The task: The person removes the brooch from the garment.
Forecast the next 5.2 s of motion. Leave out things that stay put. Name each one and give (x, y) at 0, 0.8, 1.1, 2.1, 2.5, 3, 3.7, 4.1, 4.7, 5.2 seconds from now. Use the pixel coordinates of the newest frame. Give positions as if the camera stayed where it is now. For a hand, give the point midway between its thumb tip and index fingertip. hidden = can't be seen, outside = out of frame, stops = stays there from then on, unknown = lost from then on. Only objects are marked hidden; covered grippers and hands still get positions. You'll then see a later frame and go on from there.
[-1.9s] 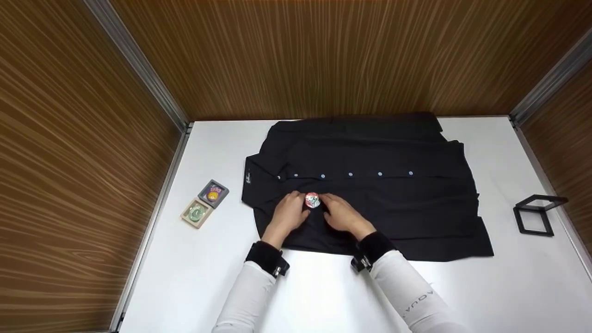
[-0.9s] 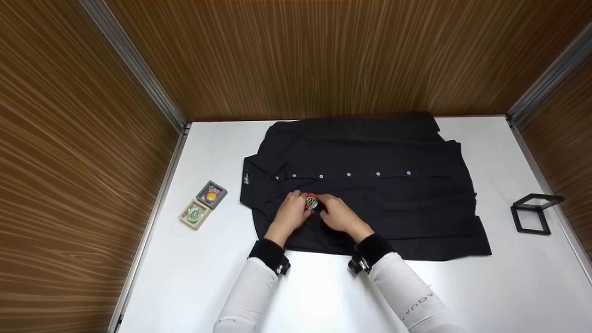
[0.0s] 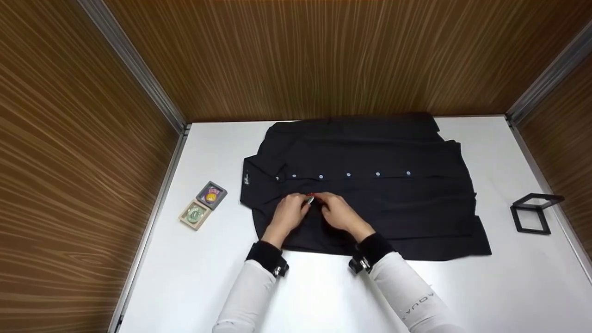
left hand: (314, 200) (308, 193) (309, 193) (303, 195) stops
right hand: (322, 197) (316, 189) (315, 191) (311, 191) (312, 190) (311, 191) (311, 191) (310, 193) stops

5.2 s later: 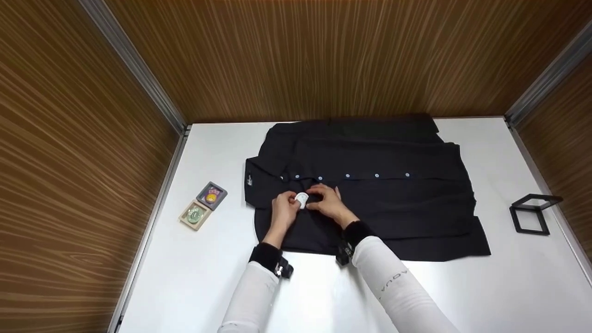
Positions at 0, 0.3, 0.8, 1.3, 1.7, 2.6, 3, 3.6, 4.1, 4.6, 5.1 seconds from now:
round red, white and green brooch: (302, 200) (302, 200) (298, 204) (285, 202) (274, 201) (272, 201) (282, 196) (297, 195) (303, 195) stops
left hand: (303, 197) (305, 195) (303, 196) (285, 196) (273, 195) (273, 196) (282, 193) (297, 190) (304, 191) stops

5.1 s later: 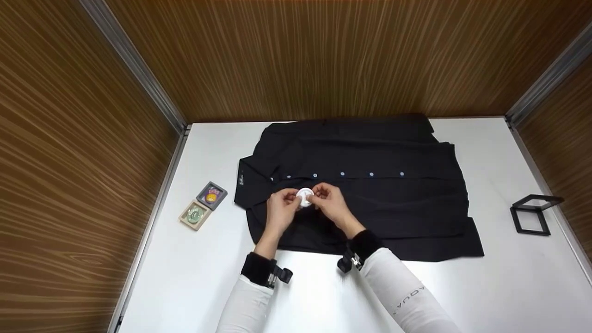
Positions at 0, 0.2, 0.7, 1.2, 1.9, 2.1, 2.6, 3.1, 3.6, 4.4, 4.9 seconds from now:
round red, white and green brooch: (305, 197) (305, 197) (306, 198) (308, 199) (312, 199) (315, 200) (316, 200) (318, 204) (347, 204) (428, 205) (495, 211)
left hand: (305, 193) (306, 193) (307, 193) (307, 193) (312, 195) (314, 197) (318, 197) (320, 201) (330, 208) (312, 210) (310, 210)
right hand: (315, 194) (315, 194) (316, 195) (317, 194) (324, 190) (325, 190) (325, 192) (328, 200) (356, 201) (437, 204) (504, 210)

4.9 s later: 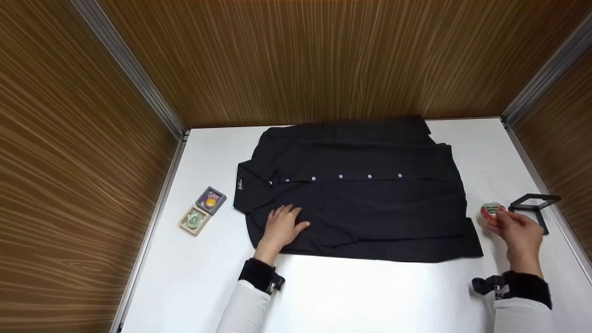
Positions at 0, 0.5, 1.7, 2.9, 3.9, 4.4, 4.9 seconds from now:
round red, white and green brooch: (492, 211) (531, 220) (528, 219) (525, 219) (517, 208) (512, 203) (505, 203)
black hinged display case: (531, 215) (531, 215) (531, 215) hidden (527, 215) (511, 205) (504, 204)
right hand: (501, 210) (536, 217) (540, 219) unknown

